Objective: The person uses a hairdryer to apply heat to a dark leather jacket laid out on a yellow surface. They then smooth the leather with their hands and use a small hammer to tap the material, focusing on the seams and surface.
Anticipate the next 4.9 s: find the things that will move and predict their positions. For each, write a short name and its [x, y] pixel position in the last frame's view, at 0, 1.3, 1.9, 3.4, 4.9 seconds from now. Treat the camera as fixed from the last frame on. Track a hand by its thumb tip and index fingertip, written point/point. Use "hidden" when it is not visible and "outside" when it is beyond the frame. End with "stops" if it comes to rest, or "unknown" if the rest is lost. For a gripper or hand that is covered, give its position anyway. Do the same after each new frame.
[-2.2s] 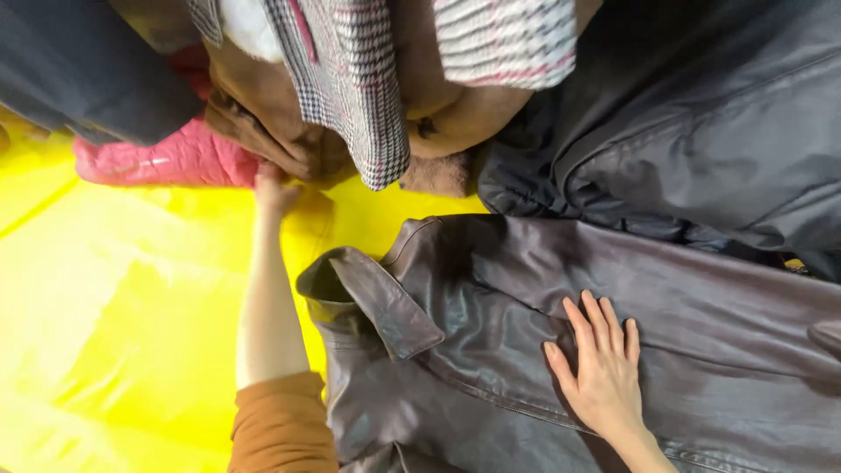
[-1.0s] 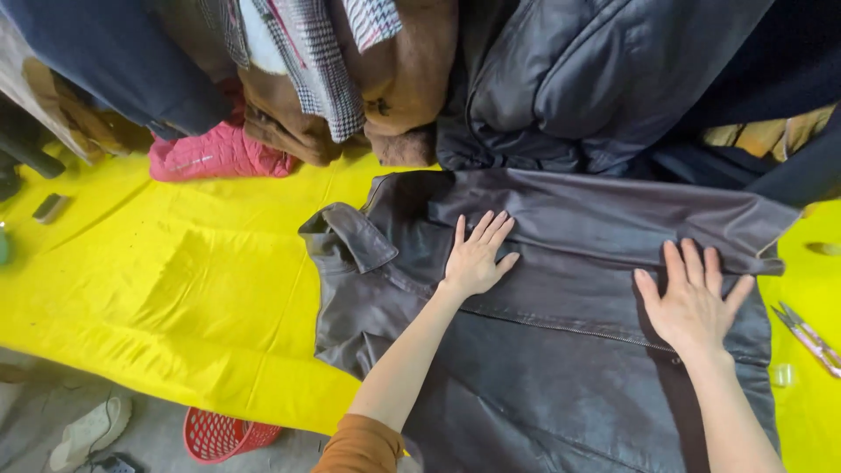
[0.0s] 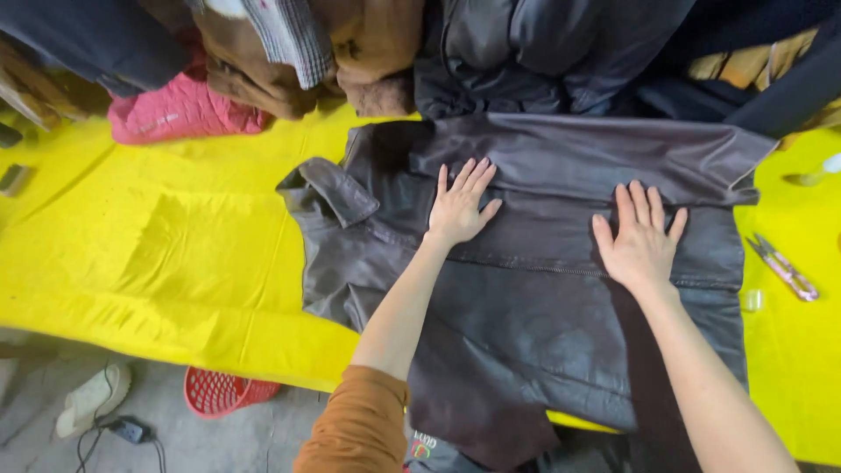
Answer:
dark brown leather jacket: [532, 267] [532, 267] [532, 267] [518, 266] [503, 258]
left hand: [500, 204]/[494, 168] [511, 243]/[501, 206] [510, 241]/[501, 204] [497, 219]/[498, 196] [482, 147]/[471, 116]
right hand: [596, 217]/[621, 189] [559, 231]/[579, 202] [604, 237]/[628, 211] [650, 234]/[644, 223] [605, 151]/[632, 105]

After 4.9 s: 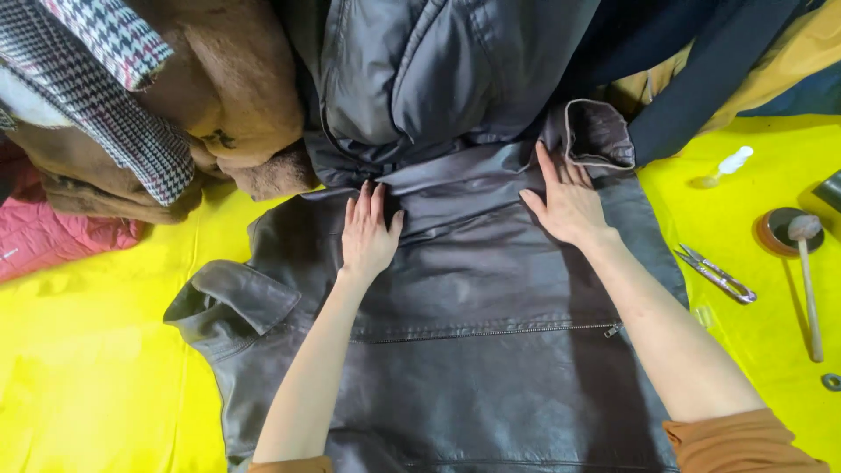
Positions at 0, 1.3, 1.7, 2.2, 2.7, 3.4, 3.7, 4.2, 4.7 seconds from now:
small wooden-handled hammer with padded head: [808, 282] [808, 282] [808, 282] [808, 282] [833, 225] [488, 262] [492, 285] [502, 252] [478, 278]
left hand: [401, 212]/[380, 181] [495, 287]/[484, 252] [488, 287]/[482, 249] [487, 286]/[475, 245] [473, 270]/[459, 232] [385, 266]/[389, 248] [388, 268]/[391, 250] [394, 266]/[391, 249] [403, 273]/[392, 245]
right hand: [526, 191]/[540, 141] [488, 292]/[495, 253] [689, 251]/[698, 234] [783, 283]/[822, 275] [817, 273]/[834, 268] [541, 250]/[529, 247] [528, 254]/[520, 259] [537, 243]/[525, 245] [516, 257]/[503, 265]

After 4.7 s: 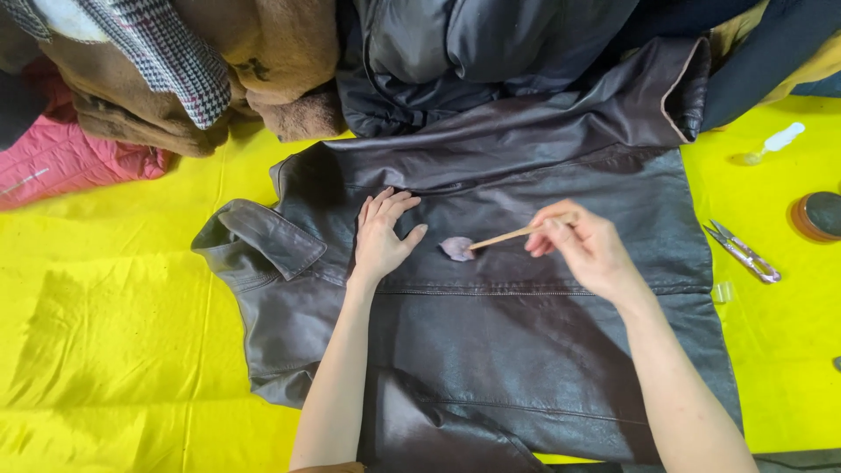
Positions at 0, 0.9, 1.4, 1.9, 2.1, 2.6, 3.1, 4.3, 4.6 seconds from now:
small wooden-handled hammer with padded head: [509, 235] [533, 210] [519, 241] [542, 213] [541, 228] [557, 234] [513, 245] [540, 209] [551, 211]
right hand: [546, 221]/[531, 228] [575, 203]/[562, 206] [558, 216]/[543, 226] [585, 203]/[568, 206] [589, 205]/[567, 214] [606, 203]/[588, 214] [558, 219]/[540, 226] [584, 206]/[567, 205] [599, 202]/[580, 205]

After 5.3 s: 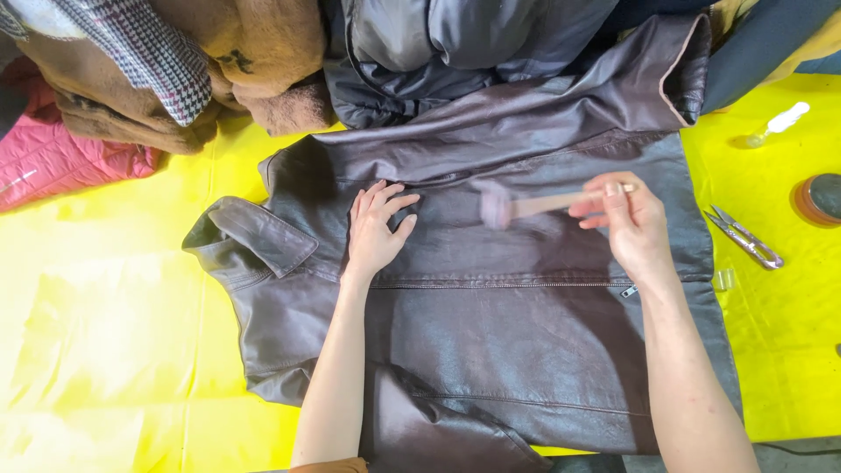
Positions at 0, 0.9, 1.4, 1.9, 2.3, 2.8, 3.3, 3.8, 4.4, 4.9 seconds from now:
small wooden-handled hammer with padded head: [555, 201] [546, 196] [548, 214] [522, 227] [514, 209] [527, 202] [519, 210] [525, 213] [525, 208] [515, 227]
left hand: [414, 219]/[417, 200] [413, 219]/[416, 200] [413, 219]/[417, 201] [420, 221]/[418, 200] [422, 222]/[418, 200] [416, 219]/[417, 200] [417, 220]/[417, 200] [416, 220]/[417, 200] [435, 245]/[419, 198] [435, 264]/[420, 197]
right hand: [612, 185]/[591, 188] [599, 187]/[578, 190] [605, 187]/[584, 196] [578, 199]/[560, 208] [563, 205]/[546, 204] [577, 195]/[558, 196] [568, 201]/[549, 203] [574, 198]/[556, 204] [578, 195]/[558, 199] [565, 196]/[549, 210]

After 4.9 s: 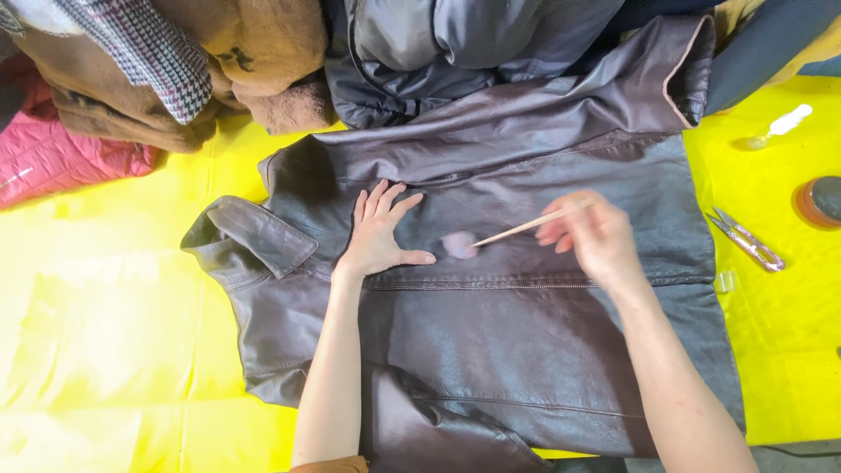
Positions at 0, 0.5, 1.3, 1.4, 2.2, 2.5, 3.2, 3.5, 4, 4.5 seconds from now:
small wooden-handled hammer with padded head: [516, 230] [505, 229] [540, 212] [510, 228] [542, 218] [516, 233] [513, 237] [533, 229] [512, 226] [490, 227]
right hand: [567, 200]/[551, 213] [550, 212]/[534, 220] [589, 198]/[573, 206] [563, 211]/[546, 217] [594, 199]/[574, 208] [565, 211]/[546, 217] [563, 217]/[543, 223] [586, 206]/[567, 211] [560, 211]/[542, 214] [535, 218]/[517, 220]

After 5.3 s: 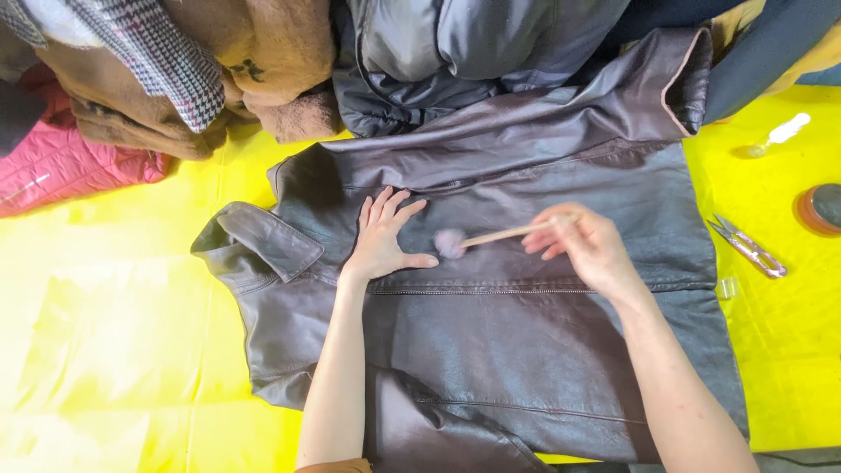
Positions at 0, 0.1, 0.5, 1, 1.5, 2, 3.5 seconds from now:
small wooden-handled hammer with padded head: [507, 234] [530, 207] [526, 242] [517, 237] [503, 241] [509, 242] [520, 232]
left hand: [438, 269]/[425, 204] [437, 268]/[424, 204] [437, 268]/[424, 203] [437, 268]/[423, 203] [438, 267]/[424, 203] [436, 265]/[422, 204] [434, 203]/[432, 199]
right hand: [554, 217]/[536, 222] [578, 206]/[559, 203] [575, 217]/[557, 224] [564, 218]/[545, 223] [552, 222]/[532, 226] [558, 221]/[540, 226] [571, 213]/[557, 217]

